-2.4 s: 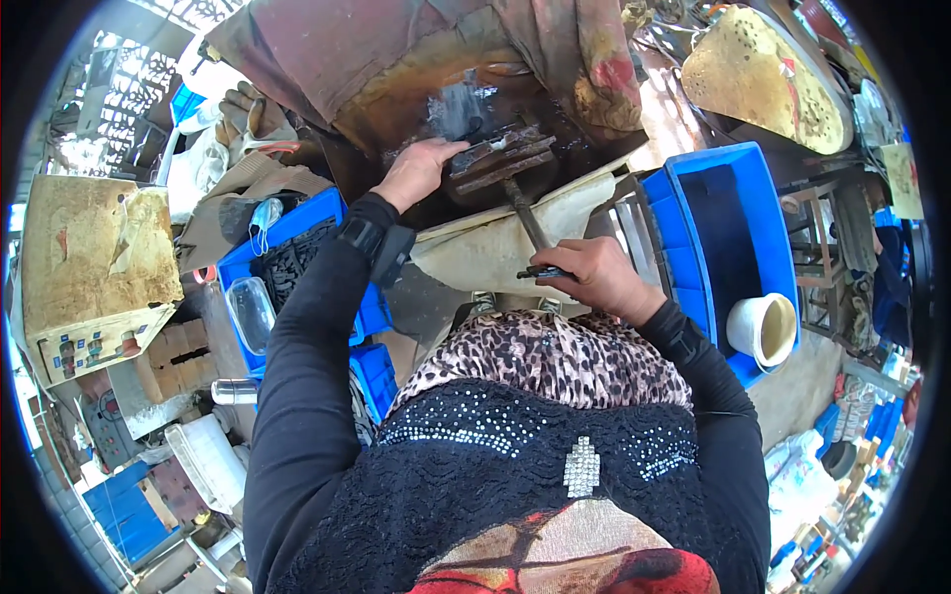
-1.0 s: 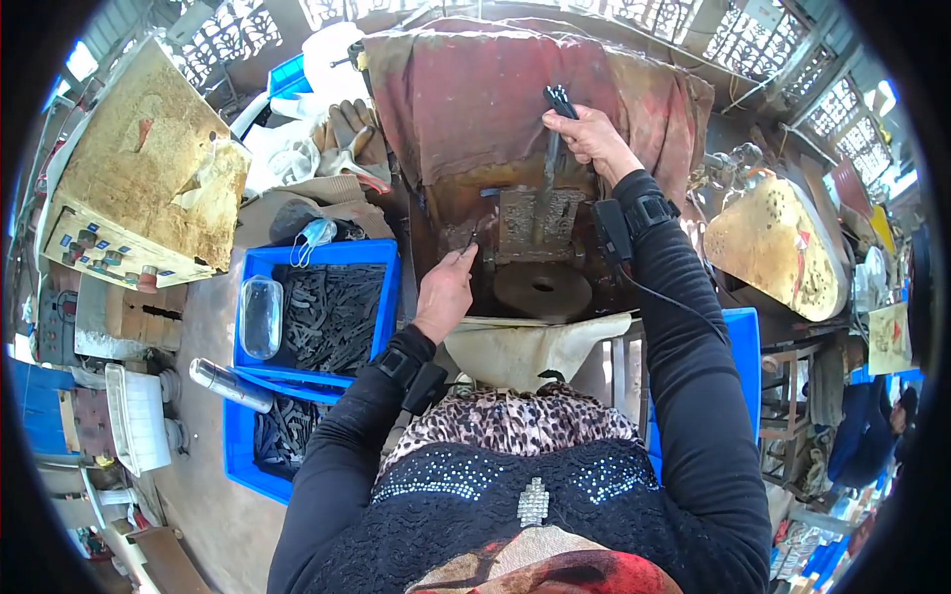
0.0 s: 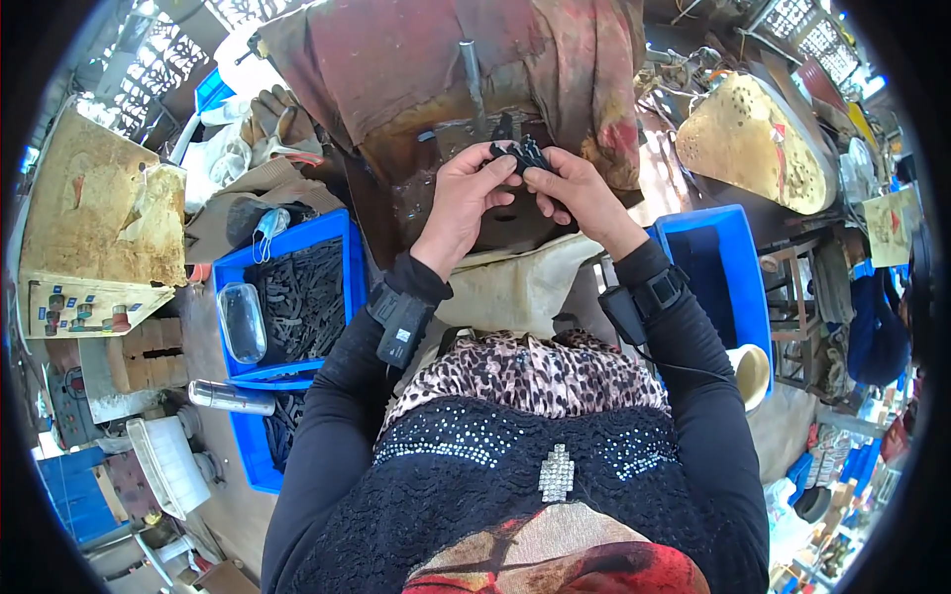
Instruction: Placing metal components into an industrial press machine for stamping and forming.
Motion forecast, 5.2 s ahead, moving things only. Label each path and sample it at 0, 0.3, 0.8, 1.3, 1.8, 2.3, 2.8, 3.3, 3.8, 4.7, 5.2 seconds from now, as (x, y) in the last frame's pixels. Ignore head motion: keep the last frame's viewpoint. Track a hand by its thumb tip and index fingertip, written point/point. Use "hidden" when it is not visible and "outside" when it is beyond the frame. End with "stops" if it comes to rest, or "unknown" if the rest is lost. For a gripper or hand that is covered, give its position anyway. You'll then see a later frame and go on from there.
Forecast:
bundle of dark metal strips: (532, 157) (529, 164) (532, 186) (540, 197) (537, 180) (536, 161) (570, 154) (550, 173) (559, 113) (487, 26) (496, 22)
flat dark metal strip: (499, 151) (492, 158) (503, 187) (494, 192) (468, 186) (493, 159) (440, 178) (448, 183) (458, 191) (465, 199) (473, 202)
left hand: (507, 159)/(515, 152) (498, 164)/(497, 164) (475, 154)/(477, 163) (460, 146)/(460, 155) (461, 155)/(473, 162) (478, 140)/(497, 135) (435, 214)/(450, 202) (438, 217)/(452, 206) (443, 223)/(456, 213) (455, 227)/(465, 222) (462, 231)/(472, 225)
right hand: (529, 176)/(531, 179) (520, 180)/(523, 178) (520, 181)/(503, 169) (516, 176)/(504, 176) (524, 169)/(514, 167) (527, 156)/(522, 149) (555, 167)/(561, 169) (544, 185)/(554, 186) (542, 129)/(552, 137) (474, 40)/(492, 37) (483, 37)/(494, 34)

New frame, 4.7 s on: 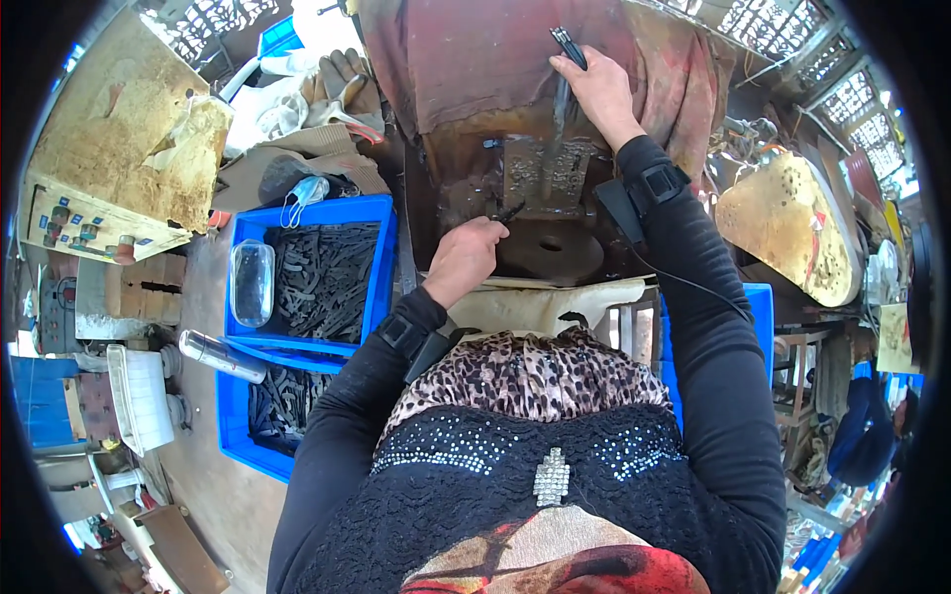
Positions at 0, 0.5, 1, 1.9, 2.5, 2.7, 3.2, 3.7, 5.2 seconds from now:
hinged metal clamp plate with lever handle: (550, 154) (560, 158) (558, 160) (550, 158) (551, 224) (540, 225) (513, 227) stops
bundle of dark metal strips: (571, 49) (581, 48) (576, 47) (562, 52) (554, 313) (538, 319) (602, 242) (564, 206) (602, 303)
flat dark metal strip: (508, 214) (517, 218) (514, 218) (488, 189) (487, 187) (480, 188) (496, 173) (528, 194) (497, 196)
left hand: (492, 239)/(502, 236) (498, 245)/(509, 241) (492, 245)/(504, 242) (475, 221)/(488, 215) (474, 194)/(477, 185) (466, 193)/(462, 196) (465, 198)/(459, 208) (518, 227)/(525, 207) (450, 190)/(464, 183)
right hand: (555, 59)/(572, 61) (566, 59)/(575, 59) (558, 60)/(569, 59) (549, 64)/(559, 62) (564, 313)/(564, 294) (554, 319)/(548, 301) (588, 241)/(583, 231) (558, 191)/(557, 189) (596, 297)/(588, 295)

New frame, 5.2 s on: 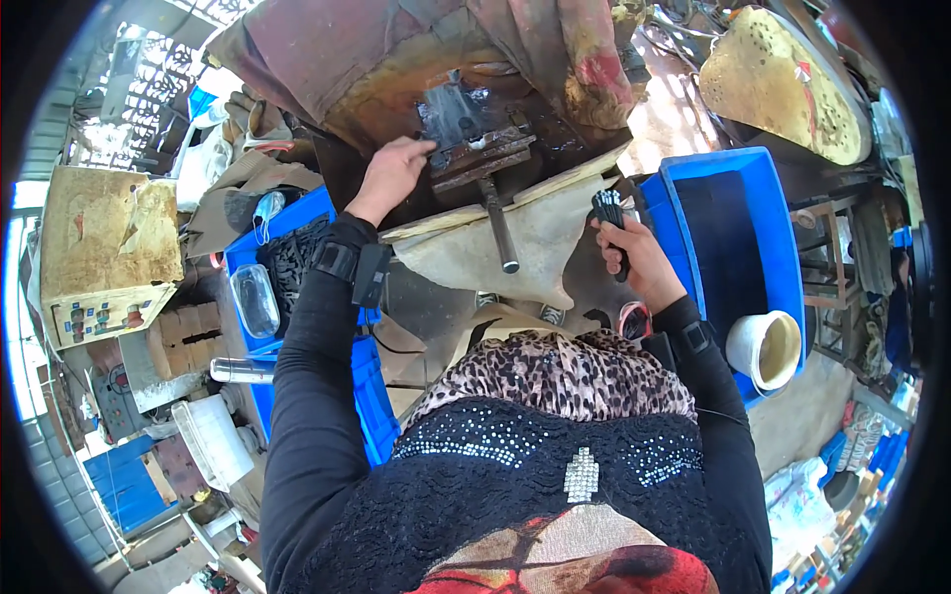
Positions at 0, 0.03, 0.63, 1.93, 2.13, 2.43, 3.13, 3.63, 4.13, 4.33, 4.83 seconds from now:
hinged metal clamp plate with lever handle: (484, 174) (484, 174) (484, 174) (492, 106) (474, 97) (473, 92) (498, 82) stops
bundle of dark metal strips: (612, 232) (614, 232) (644, 262) (653, 212) (649, 208) (646, 211) (622, 189) (541, 176) (523, 152) (520, 144) (515, 136)
left hand: (416, 156)/(430, 144) (414, 149)/(427, 137) (438, 105)/(447, 107) (488, 135)/(492, 117) (461, 54)/(453, 42) (444, 30)/(437, 19) (522, 111)/(523, 108) (535, 149)/(546, 165) (507, 124)/(520, 129) (512, 120)/(521, 122) (511, 111)/(521, 112)
right hand: (604, 227)/(595, 226) (606, 228)/(598, 227) (636, 253)/(630, 251) (682, 198)/(645, 187) (675, 194)/(639, 184) (660, 200)/(637, 185) (620, 187)/(605, 168) (525, 181)/(519, 186) (561, 124)/(547, 142) (599, 100)/(582, 114) (552, 124)/(553, 121)

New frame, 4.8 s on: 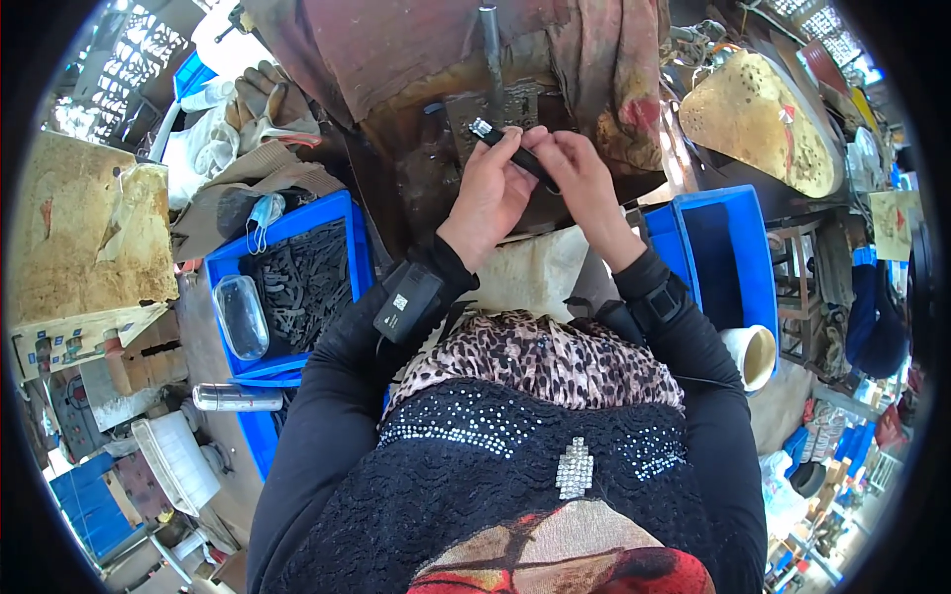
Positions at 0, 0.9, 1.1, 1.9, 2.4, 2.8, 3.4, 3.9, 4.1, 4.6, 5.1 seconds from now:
bundle of dark metal strips: (514, 154) (529, 161) (531, 171) (681, 208) (737, 341) (711, 352) (732, 331) (684, 242) (678, 237) (643, 241) hidden
left hand: (514, 132)/(522, 133) (514, 156)/(509, 131) (518, 156)/(511, 140) (540, 147)/(538, 123) (470, 169)/(472, 147) (482, 171)/(484, 145) (491, 167)/(491, 138) (555, 178)/(549, 145) (563, 189)/(557, 155) (565, 200)/(560, 166) (557, 198)/(551, 171)
right hand: (550, 147)/(548, 143) (540, 191)/(555, 181) (539, 197)/(559, 192) (675, 237)/(669, 246) (733, 344)/(724, 352) (711, 363)/(707, 371) (729, 329)/(719, 337) (682, 238)/(679, 242) (675, 235)/(671, 235) (660, 226)/(651, 223) (664, 221)/(655, 237)

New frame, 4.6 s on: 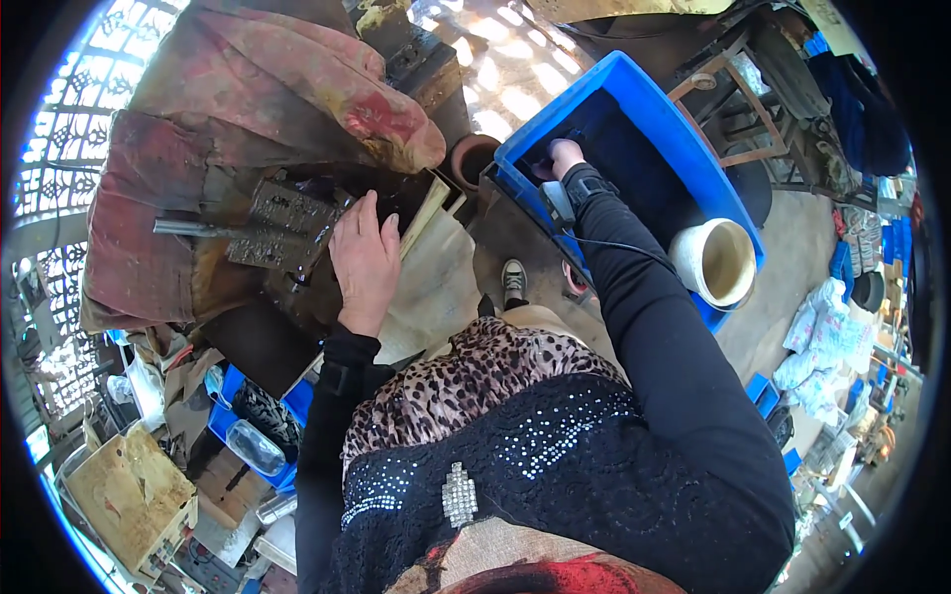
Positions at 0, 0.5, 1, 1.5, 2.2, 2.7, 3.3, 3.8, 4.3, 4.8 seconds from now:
hinged metal clamp plate with lever handle: (264, 232) (264, 232) (264, 232) (264, 232) (264, 232) (264, 232) (264, 232) (278, 206) (288, 197) (306, 185)
left hand: (394, 220)/(371, 194) (388, 224)/(370, 202) (377, 223)/(361, 205) (368, 219)/(356, 205) (359, 220)/(351, 208) (364, 213)/(355, 196) (298, 293)/(280, 282) (338, 275)/(316, 261) (356, 273)/(335, 254) (272, 362)/(267, 354)
right hand: (550, 142)/(541, 144) (551, 135)/(556, 153) (547, 138)/(553, 154) (525, 173)/(557, 158) (535, 172)/(558, 166) (559, 151)/(563, 158) (253, 134)/(273, 100) (205, 114)/(234, 84) (230, 99)/(249, 71) (230, 72)/(262, 39)

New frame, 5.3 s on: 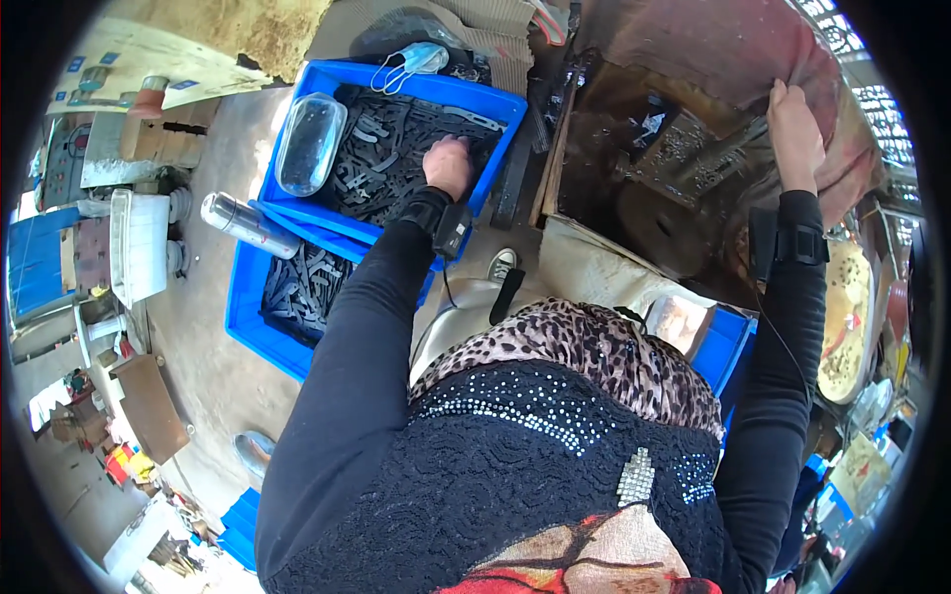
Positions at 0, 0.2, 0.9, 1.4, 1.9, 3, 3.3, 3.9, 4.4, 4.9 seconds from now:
hinged metal clamp plate with lever handle: (701, 157) (708, 157) (701, 153) (701, 189) (666, 205) (677, 214) (671, 209) (666, 212) (662, 211) (687, 182)
flat dark metal strip: hidden hidden hidden hidden (646, 165) (637, 234) (611, 294) (604, 302) (598, 304) hidden
flat dark metal strip: hidden (449, 147) (445, 103) (610, 82) (602, 117) (645, 128) (645, 160) (641, 159) (635, 165) hidden
left hand: (466, 154)/(465, 151) (449, 156)/(450, 149) (440, 135)/(453, 116) (572, 105)/(596, 97) (593, 144)/(586, 141) (613, 137)/(638, 131) (610, 143)/(633, 146) (599, 146)/(625, 149) (600, 150)/(625, 154) (474, 68)/(489, 45)
right hand: (777, 81)/(788, 99) (780, 84)/(792, 102) (763, 79)/(770, 87) (706, 219)/(710, 214) (635, 288)/(646, 280) (667, 272)/(666, 254) (631, 306)/(643, 282) (632, 293)/(641, 283) (632, 291)/(641, 288) (691, 222)/(702, 203)

